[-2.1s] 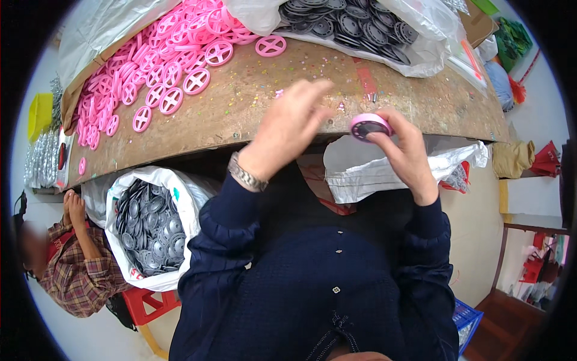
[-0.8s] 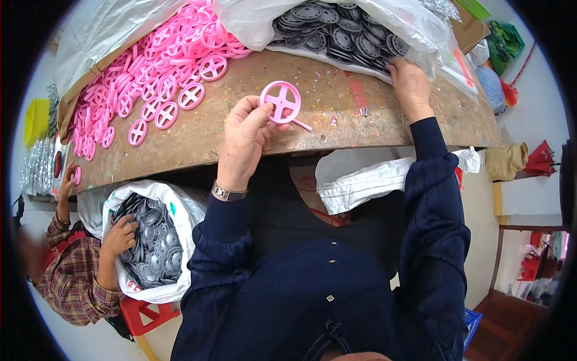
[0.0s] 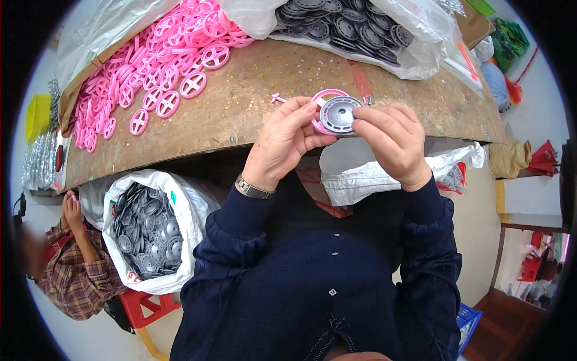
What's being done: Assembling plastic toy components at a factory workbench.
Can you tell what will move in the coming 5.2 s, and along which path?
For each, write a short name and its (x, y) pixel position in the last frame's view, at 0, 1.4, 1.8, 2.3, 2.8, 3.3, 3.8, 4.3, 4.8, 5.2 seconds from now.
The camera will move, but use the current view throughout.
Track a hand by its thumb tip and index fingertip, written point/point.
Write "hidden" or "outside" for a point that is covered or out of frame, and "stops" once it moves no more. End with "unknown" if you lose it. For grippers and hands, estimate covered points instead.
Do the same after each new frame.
pink cross-spoked wheel rim: (328, 108) (347, 125) (349, 130) (367, 132) hidden hidden hidden hidden hidden hidden
gray plastic hubcap disc: (341, 115) (347, 127) (349, 134) (367, 137) hidden hidden hidden hidden hidden hidden
gray plastic hubcap disc: hidden hidden hidden hidden hidden hidden (353, 78) (356, 110) (357, 112) (343, 114)
pink cross-spoked wheel rim: (215, 56) (215, 56) (215, 56) (215, 56) (215, 56) (215, 56) (215, 56) (235, 59) (258, 63) (318, 116)
left hand: (308, 102)/(321, 103) (343, 139)/(342, 109) (342, 144)/(344, 107) (354, 146)/(361, 111) (341, 46)/(329, 35) (338, 29)/(328, 32) (334, 76)/(332, 75) (238, 56)/(218, 46) (255, 58)/(252, 54) (296, 100)/(324, 98)
right hand: (367, 130)/(361, 120) (352, 127)/(351, 123) (349, 132)/(348, 124) (362, 137)/(363, 131) (395, 162)/(400, 149) (379, 169)/(380, 158) (375, 103)/(379, 87) (361, 113)/(359, 109) (363, 113)/(361, 106) (348, 116)/(351, 102)

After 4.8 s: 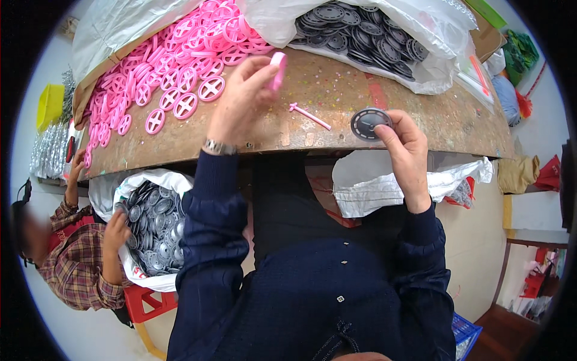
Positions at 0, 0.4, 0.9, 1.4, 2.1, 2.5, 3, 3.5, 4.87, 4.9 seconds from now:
gray plastic hubcap disc: (371, 125) (358, 127) (349, 139) (352, 147) (355, 151) (371, 154) hidden hidden hidden hidden
pink cross-spoked wheel rim: (277, 72) (334, 128) (350, 137) (352, 143) (356, 150) (372, 150) hidden hidden hidden hidden
thin pink plastic stick: (309, 116) (309, 116) (309, 116) (309, 116) (309, 116) (309, 116) (304, 114) (226, 89) (232, 91) (232, 91)
pink cross-spoked wheel rim: (212, 88) (212, 88) (212, 88) (212, 88) (212, 88) (212, 88) (212, 88) (212, 88) (308, 121) (308, 123)
left hand: (274, 66)/(270, 62) (313, 111)/(340, 110) (336, 130)/(348, 122) (348, 140)/(347, 135) (351, 160)/(353, 138) (348, 158)/(358, 127) (300, 114)/(299, 110) (219, 86)/(210, 82) (282, 106)/(298, 109) (288, 108)/(303, 111)
right hand: (377, 126)/(376, 119) (363, 129)/(366, 116) (357, 141)/(358, 124) (355, 151)/(360, 142) (367, 145)/(363, 139) (381, 154)/(384, 144) (409, 173)/(411, 157) (389, 177)/(388, 163) (326, 115)/(320, 107) (327, 117)/(319, 110)

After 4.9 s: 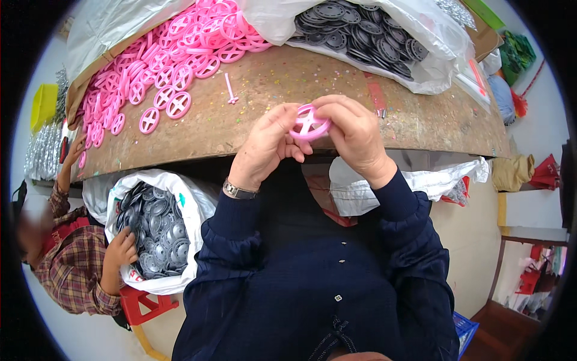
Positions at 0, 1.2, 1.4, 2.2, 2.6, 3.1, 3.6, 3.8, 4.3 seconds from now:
pink cross-spoked wheel rim: (308, 122) (310, 114) (308, 114) (319, 109) (332, 122) (344, 136) (351, 136) (355, 140) (388, 157)
gray plastic hubcap disc: hidden (385, 45) (381, 41) (343, 103) (333, 125) (344, 141) (350, 138) (354, 144) (390, 161)
left hand: (289, 107)/(303, 110) (303, 110)/(305, 106) (301, 109)/(304, 105) (317, 111)/(316, 100) (328, 129)/(327, 109) (335, 139)/(338, 125) (345, 151)/(345, 116) (343, 153)/(348, 116) (277, 116)/(273, 93)
right hand: (328, 117)/(320, 109) (381, 49)/(395, 42) (379, 48)/(393, 36) (355, 101)/(360, 100) (348, 122)/(351, 113) (354, 140)/(353, 131) (350, 138)/(350, 128) (352, 143)/(351, 134) (392, 162)/(393, 152)

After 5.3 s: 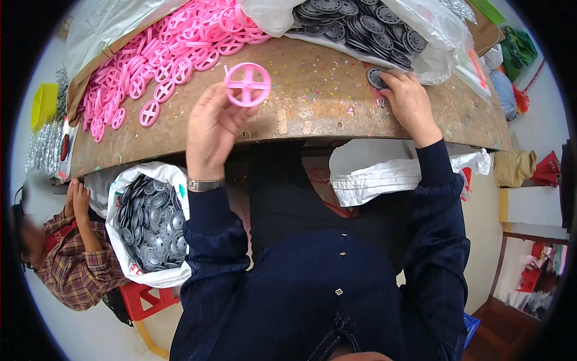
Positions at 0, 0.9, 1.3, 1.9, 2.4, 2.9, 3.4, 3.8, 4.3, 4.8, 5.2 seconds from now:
gray plastic hubcap disc: (379, 79) (351, 105) (344, 112) (339, 122) (352, 127) (356, 142) hidden hidden hidden hidden hidden
pink cross-spoked wheel rim: (247, 85) (335, 113) (330, 112) (337, 119) (351, 123) (355, 137) (405, 165) hidden hidden hidden hidden
pink cross-spoked wheel rim: (182, 70) (182, 70) (182, 70) (182, 70) (182, 70) (182, 70) (182, 70) (190, 75) (295, 87) (301, 95) (300, 93)
left hand: (219, 89)/(230, 85) (328, 133)/(325, 123) (327, 121)/(321, 98) (326, 120)/(331, 109) (343, 133)/(346, 109) (343, 146)/(349, 128) (198, 87)/(183, 74) (200, 77)/(190, 76) (272, 84)/(282, 84) (292, 93)/(297, 93) (290, 92)/(296, 93)
right hand: (386, 88)/(384, 73) (368, 98)/(362, 102) (359, 105)/(359, 109) (352, 124)/(355, 110) (356, 128)/(358, 120) (354, 137)/(354, 130) (402, 163)/(409, 157) (388, 157)/(389, 143) (343, 88)/(340, 77) (345, 62)/(345, 59) (369, 31)/(374, 26)

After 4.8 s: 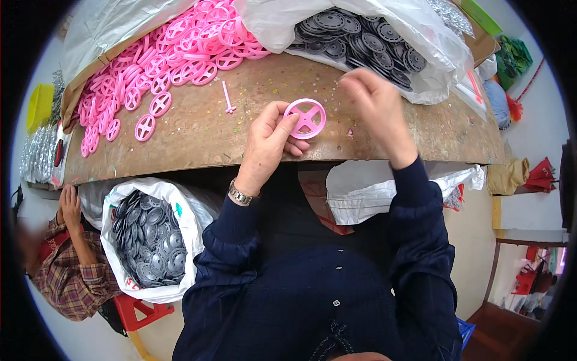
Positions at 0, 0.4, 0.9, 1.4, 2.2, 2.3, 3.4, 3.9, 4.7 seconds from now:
pink cross-spoked wheel rim: (305, 118) (304, 116) (313, 113) (336, 130) (350, 149) (350, 147) hidden hidden hidden
gray plastic hubcap disc: hidden (375, 42) (349, 94) (335, 131) (347, 148) (346, 146) hidden hidden hidden
gray plastic hubcap disc: hidden hidden hidden hidden hidden hidden hidden (379, 55) (324, 109)
left hand: (294, 114)/(299, 113) (292, 113)/(297, 113) (300, 109)/(306, 107) (325, 133)/(327, 122) (341, 148)/(344, 129) (342, 149)/(344, 127) (310, 127)/(313, 113) (311, 130)/(318, 121) (309, 101)/(323, 114)
right hand: (348, 83)/(348, 80) (372, 49)/(377, 44) (366, 92)/(365, 93) (354, 124)/(355, 122) (353, 143)/(352, 139) (354, 141)/(353, 137) (412, 164)/(416, 157) (374, 59)/(377, 53) (351, 126)/(344, 117)

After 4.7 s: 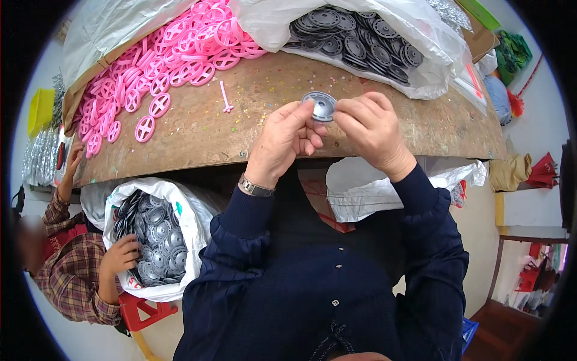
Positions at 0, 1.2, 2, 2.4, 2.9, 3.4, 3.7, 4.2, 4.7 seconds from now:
gray plastic hubcap disc: (319, 106) (345, 145) (338, 127) (338, 135) (338, 148) (343, 146) (338, 148) (350, 159) hidden
pink cross-spoked wheel rim: hidden (226, 34) (323, 136) (332, 139) (338, 143) (343, 143) (338, 145) (351, 155) (385, 176)
left hand: (304, 99)/(319, 111) (228, 45)/(220, 46) (306, 146)/(317, 133) (324, 146)/(327, 126) (328, 148)/(332, 138) (338, 153)/(338, 129) (334, 162)/(334, 127) (343, 167)/(347, 130) (240, 38)/(224, 31)
right hand: (347, 123)/(339, 113) (351, 148)/(351, 145) (352, 121)/(344, 121) (346, 131)/(350, 121) (347, 147)/(344, 133) (349, 143)/(346, 137) (346, 153)/(344, 138) (358, 152)/(354, 150) (392, 187)/(393, 171)

